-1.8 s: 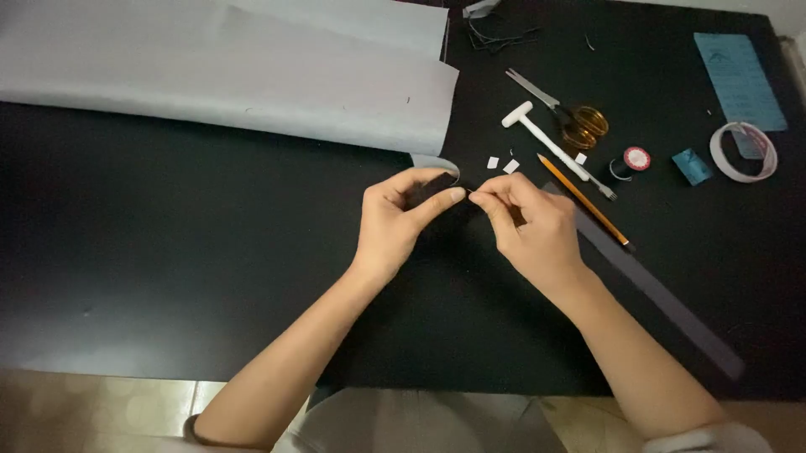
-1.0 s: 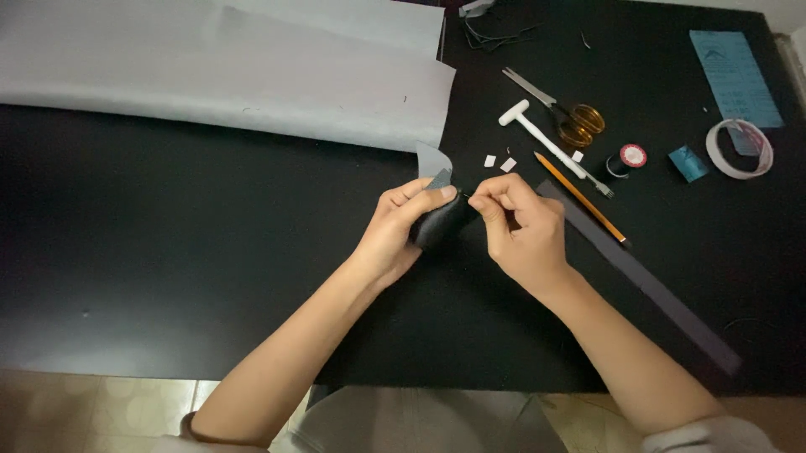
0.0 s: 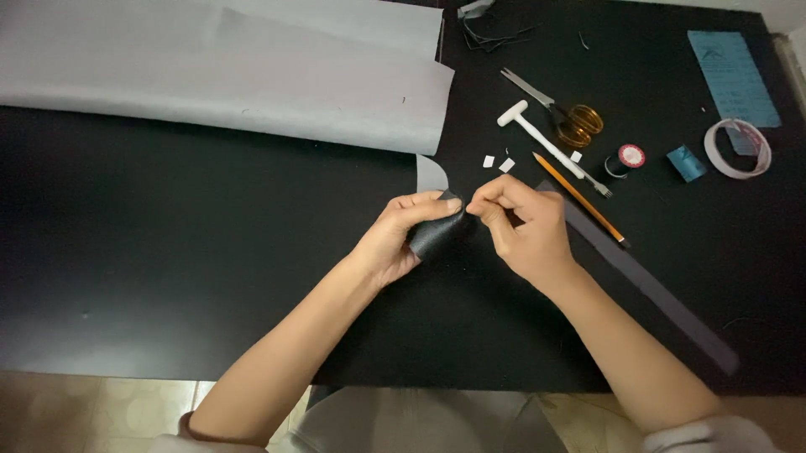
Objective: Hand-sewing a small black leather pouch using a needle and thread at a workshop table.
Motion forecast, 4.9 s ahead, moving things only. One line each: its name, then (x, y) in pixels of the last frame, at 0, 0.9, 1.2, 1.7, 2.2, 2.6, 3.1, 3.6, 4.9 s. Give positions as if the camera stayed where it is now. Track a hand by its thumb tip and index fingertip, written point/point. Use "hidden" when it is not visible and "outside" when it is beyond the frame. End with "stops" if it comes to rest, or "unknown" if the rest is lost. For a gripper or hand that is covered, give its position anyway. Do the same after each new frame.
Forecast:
black leather pouch with gray lining: (437, 218) (435, 206) (416, 178) (425, 180) (416, 175) (386, 163) (351, 140) (432, 192) (437, 195)
sewing needle with black thread: (466, 208) (465, 201) (435, 171) (456, 187) (460, 202) hidden hidden hidden (463, 190)
left hand: (452, 209)/(456, 209) (456, 198)/(451, 206) (425, 166)/(421, 172) (445, 191)/(437, 196) (433, 184)/(428, 188) (417, 172)/(410, 173) (367, 142)/(360, 150) (421, 166)/(424, 172) (452, 187)/(454, 195)
right hand: (470, 193)/(472, 214) (472, 191)/(472, 213) (498, 181)/(484, 156) (463, 190)/(457, 187) (468, 204)/(468, 208) (542, 171)/(529, 168) (682, 111)/(676, 121) (691, 104)/(701, 99) (479, 199)/(470, 190)

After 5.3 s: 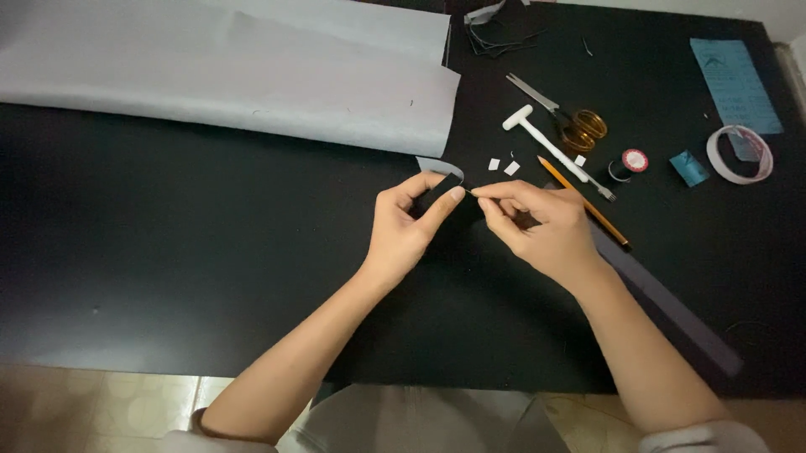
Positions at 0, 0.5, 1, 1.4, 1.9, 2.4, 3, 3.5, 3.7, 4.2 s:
left hand: (460, 190)/(463, 193) (464, 191)/(464, 179) (456, 194)/(455, 182) (460, 206)/(466, 194) (466, 195)/(463, 180) (462, 196)/(468, 195) (461, 196)/(465, 198) (463, 196)/(463, 201) (461, 199)/(462, 202) (443, 182)/(444, 187)
right hand: (485, 199)/(476, 192) (477, 200)/(468, 194) (477, 199)/(465, 196) (482, 203)/(467, 199) (480, 193)/(468, 195) (480, 197)/(471, 203) (481, 196)/(472, 213) (482, 188)/(473, 212) (482, 194)/(470, 216) (476, 199)/(474, 202)

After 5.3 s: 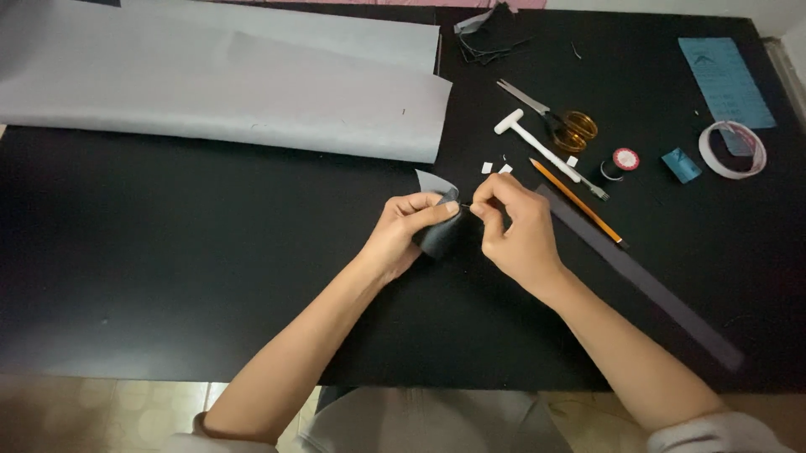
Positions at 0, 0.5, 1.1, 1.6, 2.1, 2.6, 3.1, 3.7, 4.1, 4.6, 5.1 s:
black leather pouch with gray lining: (438, 220) (430, 203) (434, 212) (416, 182) (411, 177) (350, 154) (381, 157) (432, 193) (433, 196) (432, 190) (422, 184)
sewing needle with black thread: (466, 205) (455, 193) (458, 202) (450, 194) (445, 228) hidden hidden (465, 193) stops
left hand: (457, 205)/(453, 214) (444, 194)/(439, 201) (451, 202)/(447, 208) (445, 201)/(440, 202) (430, 190)/(428, 193) (369, 148)/(365, 163) (371, 146)/(368, 171) (444, 188)/(448, 195) (447, 192)/(448, 201) (451, 200)/(454, 193) (452, 205)/(456, 192)
right hand: (473, 197)/(478, 216) (465, 198)/(464, 203) (466, 202)/(463, 208) (452, 191)/(452, 199) (462, 238)/(450, 260) (597, 183)/(597, 193) (633, 168)/(614, 181) (475, 198)/(471, 194) (471, 203)/(464, 196) (474, 200)/(465, 196) (473, 204)/(464, 202)

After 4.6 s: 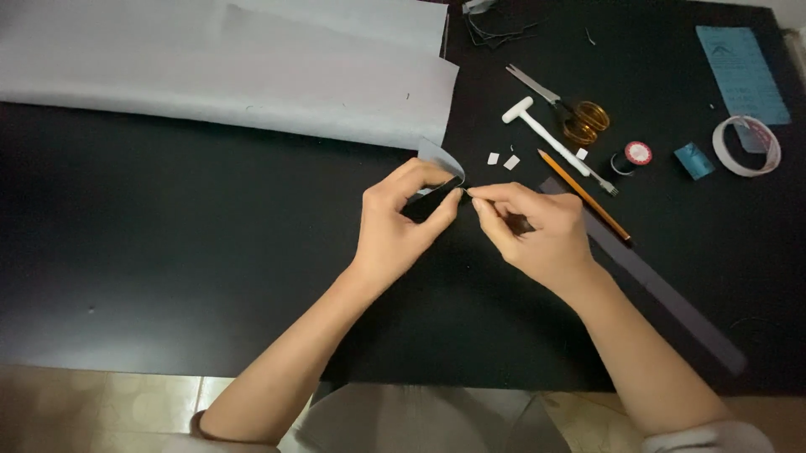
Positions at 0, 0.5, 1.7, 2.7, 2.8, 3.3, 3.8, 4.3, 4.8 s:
black leather pouch with gray lining: (438, 182) (428, 176) (438, 196) (439, 212) (440, 213) (430, 199) (430, 204) (418, 182) (425, 178)
sewing needle with black thread: (466, 189) (467, 189) (465, 189) (470, 199) (470, 201) (457, 180) (461, 185) (432, 163) (447, 177)
left hand: (458, 193)/(461, 186) (458, 199)/(464, 186) (455, 188)/(457, 185) (458, 200)/(458, 200) (460, 201)/(460, 202) (435, 175)/(436, 181) (443, 183)/(444, 188) (424, 162)/(417, 163) (447, 187)/(439, 190)
right hand: (482, 194)/(472, 189) (481, 197)/(471, 196) (476, 196)/(467, 199) (479, 191)/(470, 215) (479, 188)/(471, 215) (472, 193)/(468, 190) (473, 192)/(471, 197) (475, 190)/(462, 173) (491, 168)/(488, 167)

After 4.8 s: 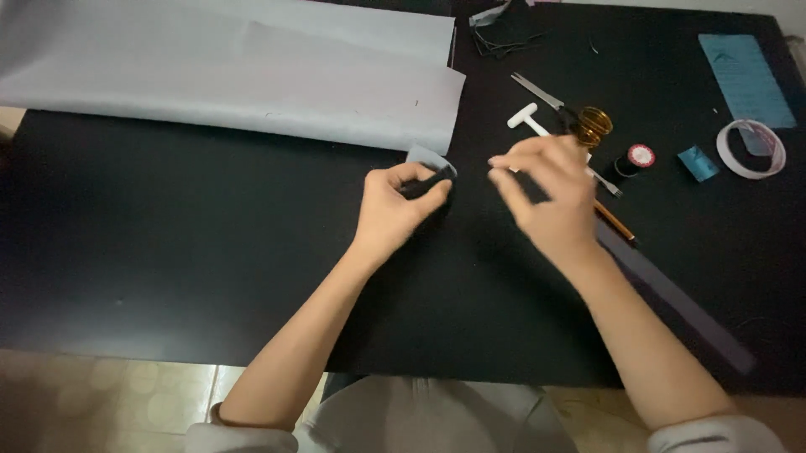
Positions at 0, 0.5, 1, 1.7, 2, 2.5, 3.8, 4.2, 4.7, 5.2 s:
black leather pouch with gray lining: (432, 179) (438, 183) (430, 185) (410, 173) (386, 148) (355, 145) (453, 194) (452, 193) (445, 179) (442, 178)
sewing needle with black thread: (453, 178) (468, 192) (468, 197) hidden hidden hidden (475, 187) (474, 189) (473, 189) (478, 194)
left hand: (453, 187)/(446, 190) (468, 201)/(460, 206) (465, 201)/(457, 201) (447, 186)/(444, 185) (414, 157)/(414, 161) (372, 135)/(368, 156) (468, 193)/(467, 189) (470, 192)/(470, 188) (463, 189)/(463, 178) (457, 200)/(469, 189)
right hand: (495, 169)/(492, 167) (471, 189)/(469, 200) (472, 186)/(473, 201) (454, 230)/(455, 233) (534, 226)/(524, 236) (642, 209)/(639, 220) (494, 196)/(480, 187) (494, 196)/(480, 191) (490, 199)/(478, 197) (487, 200)/(471, 198)

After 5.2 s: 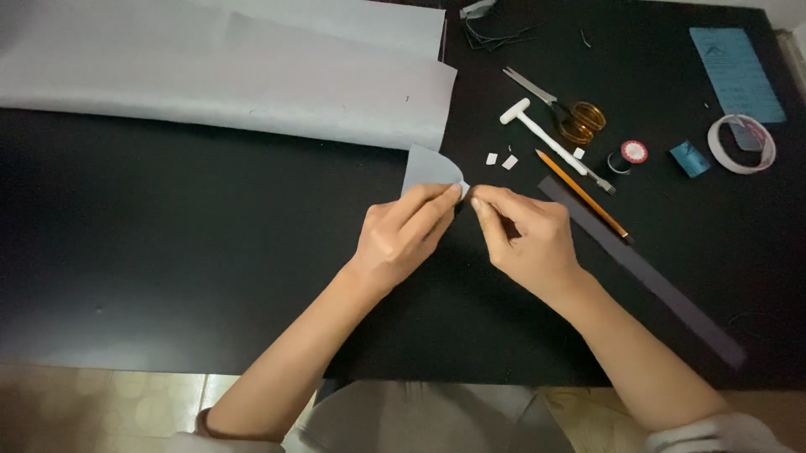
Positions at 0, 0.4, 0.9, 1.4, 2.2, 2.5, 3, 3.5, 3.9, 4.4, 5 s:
black leather pouch with gray lining: (433, 176) (435, 177) (435, 170) (449, 177) (459, 269) (460, 221) (416, 161) (424, 167) (426, 194) (416, 171) (437, 190)
left hand: (450, 198)/(461, 187) (460, 201)/(465, 188) (458, 200)/(462, 181) (463, 196)/(470, 184) (482, 248)/(487, 228) (461, 201)/(460, 168) (409, 144)/(401, 132) (421, 154)/(413, 155) (428, 148)/(419, 162) (405, 142)/(406, 143) (441, 168)/(434, 167)
right hand: (480, 198)/(463, 197) (482, 203)/(473, 213) (476, 191)/(473, 192) (481, 186)/(482, 189) (493, 245)/(498, 248) (542, 136)/(478, 148) (466, 188)/(448, 159) (461, 194)/(469, 181) (468, 194)/(461, 195) (445, 216)/(447, 223) (484, 172)/(483, 178)

